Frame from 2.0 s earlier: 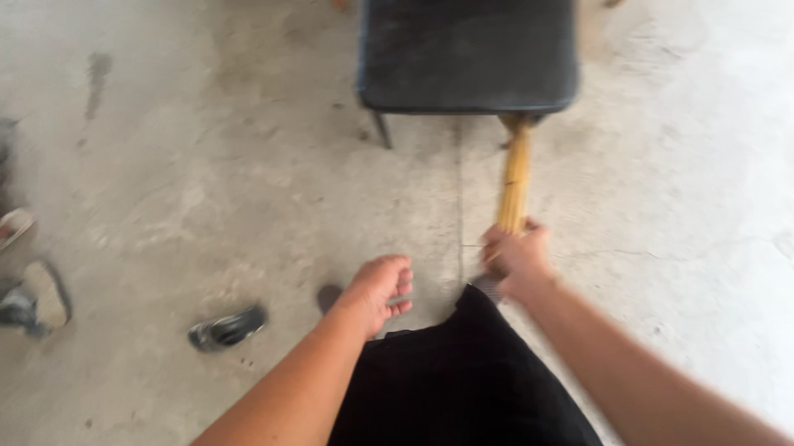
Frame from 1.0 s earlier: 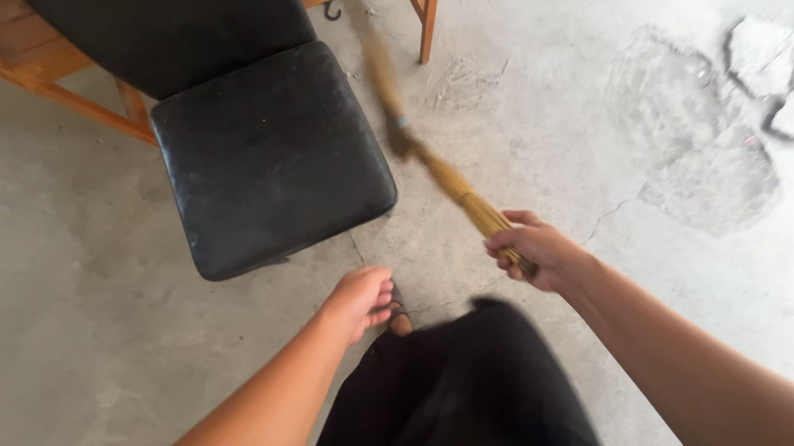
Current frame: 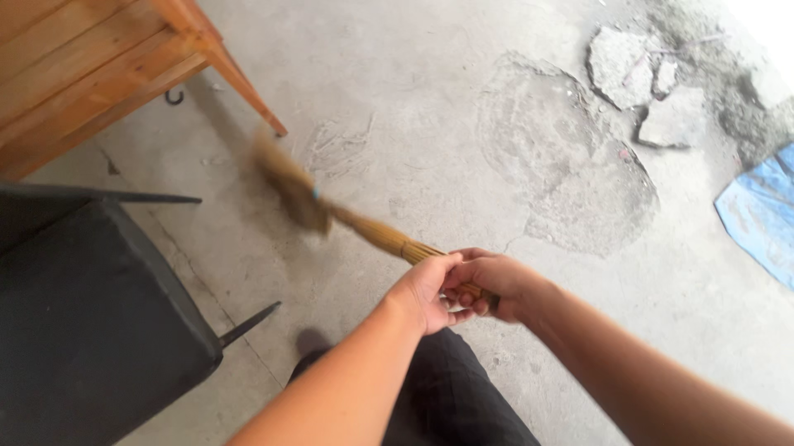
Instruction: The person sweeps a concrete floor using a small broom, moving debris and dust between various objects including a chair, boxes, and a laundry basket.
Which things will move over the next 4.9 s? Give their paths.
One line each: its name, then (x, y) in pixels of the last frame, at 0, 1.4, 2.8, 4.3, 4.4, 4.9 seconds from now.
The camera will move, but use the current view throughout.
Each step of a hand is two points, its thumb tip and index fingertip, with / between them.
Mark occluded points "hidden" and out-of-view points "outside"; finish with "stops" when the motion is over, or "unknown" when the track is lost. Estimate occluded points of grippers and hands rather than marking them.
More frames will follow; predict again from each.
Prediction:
small straw broom: (347, 217) outside outside outside outside outside
left hand: (464, 254)/(478, 263) (691, 17)/(688, 31) outside outside outside outside
right hand: (449, 277)/(448, 257) (666, 33)/(658, 40) outside outside outside outside

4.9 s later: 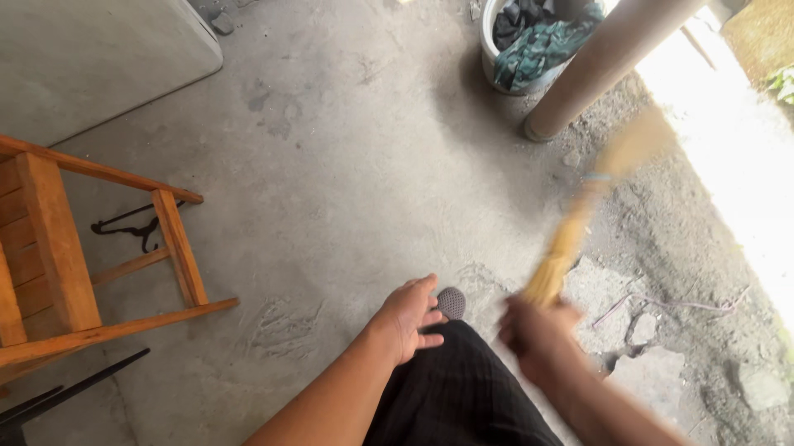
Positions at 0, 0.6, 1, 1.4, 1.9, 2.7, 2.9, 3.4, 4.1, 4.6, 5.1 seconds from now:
small straw broom: (583, 204) (394, 128) (280, 64) (224, 102) outside outside outside outside outside outside outside
left hand: (431, 277)/(430, 284) (312, 242)/(322, 245) (268, 159)/(286, 180) (197, 108)/(220, 130) (171, 65)/(193, 88) outside outside outside outside outside outside
right hand: (510, 297)/(538, 301) (418, 155)/(423, 161) (294, 165)/(335, 149) (283, 114)/(276, 104) outside/(310, 7) outside outside outside outside outside outside

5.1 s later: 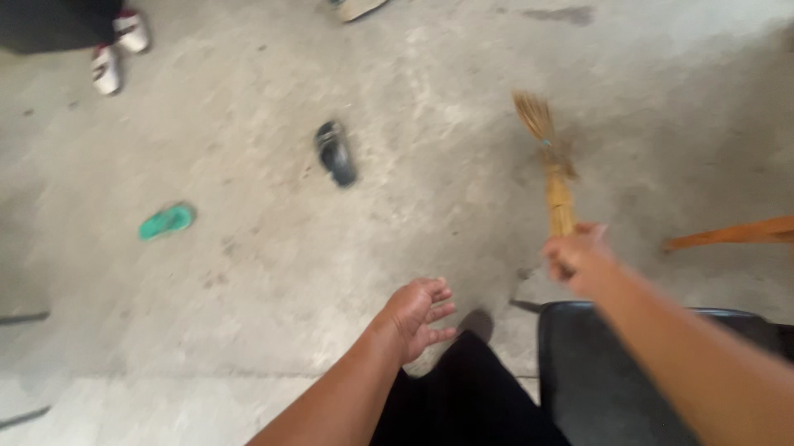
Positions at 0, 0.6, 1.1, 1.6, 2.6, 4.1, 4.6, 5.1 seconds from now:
small straw broom: (556, 176) (589, 140) (682, 137) outside outside outside outside outside
left hand: (441, 280)/(442, 281) (487, 139)/(483, 153) (621, 81)/(609, 107) outside/(724, 24) outside outside outside outside
right hand: (546, 251)/(577, 227) (611, 174)/(611, 185) (634, 173)/(634, 177) (774, 43)/(761, 55) outside outside outside outside

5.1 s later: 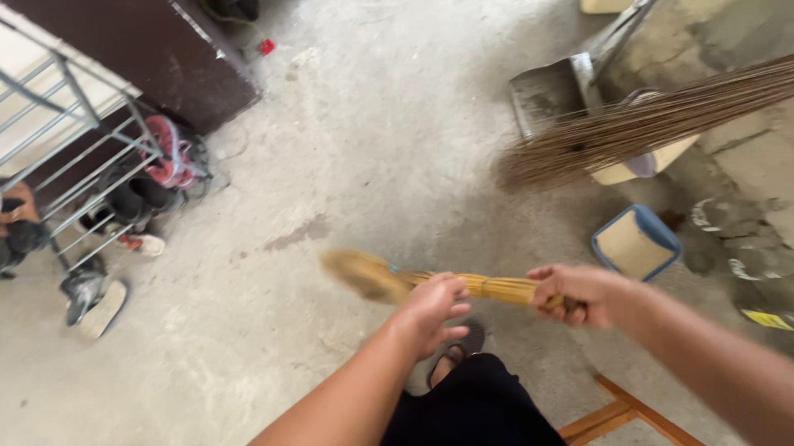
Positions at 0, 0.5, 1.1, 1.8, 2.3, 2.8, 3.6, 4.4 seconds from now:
small straw broom: (428, 281) (477, 134) (374, 163) (390, 32) outside outside outside outside
left hand: (461, 282)/(457, 276) (403, 251)/(402, 254) (339, 174)/(348, 194) (398, 41)/(404, 67) (344, 1)/(355, 31) outside outside outside
right hand: (536, 305)/(530, 281) (496, 214)/(514, 195) (436, 166)/(436, 166) (488, 25)/(488, 27) outside outside outside outside

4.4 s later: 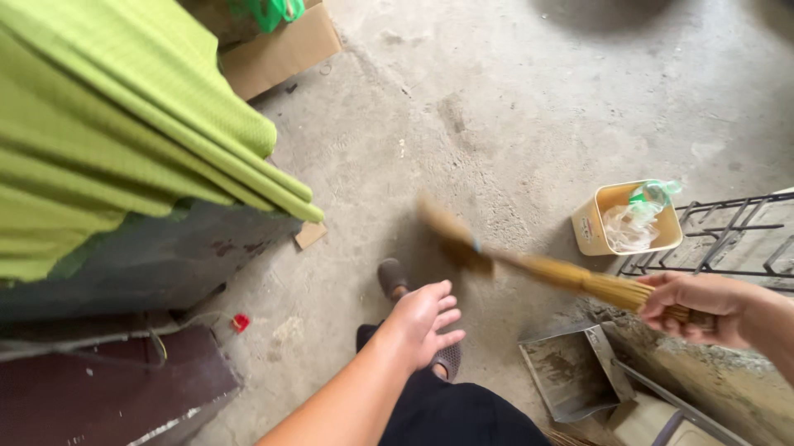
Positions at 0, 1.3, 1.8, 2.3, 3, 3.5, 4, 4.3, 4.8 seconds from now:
small straw broom: (521, 263) (495, 51) (504, 25) outside outside outside outside outside outside
left hand: (445, 286)/(444, 290) (526, 71)/(526, 83) (590, 5)/(586, 29) (524, 10)/(513, 42) outside outside outside outside outside
right hand: (645, 312)/(638, 285) (519, 76)/(518, 85) (610, 12)/(597, 21) outside outside outside outside outside outside

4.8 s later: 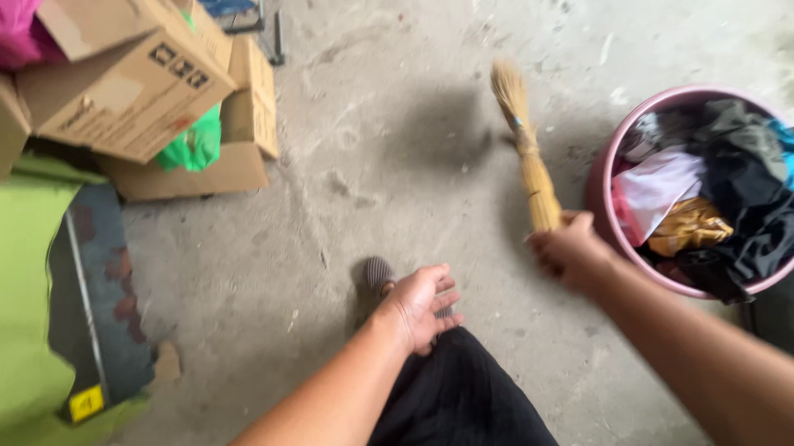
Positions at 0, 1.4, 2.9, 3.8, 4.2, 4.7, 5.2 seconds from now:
small straw broom: (527, 151) (494, 52) outside outside outside outside outside
left hand: (448, 265)/(453, 278) (597, 86)/(595, 107) outside outside outside outside outside
right hand: (534, 237)/(554, 228) (593, 104)/(586, 103) outside outside outside outside outside

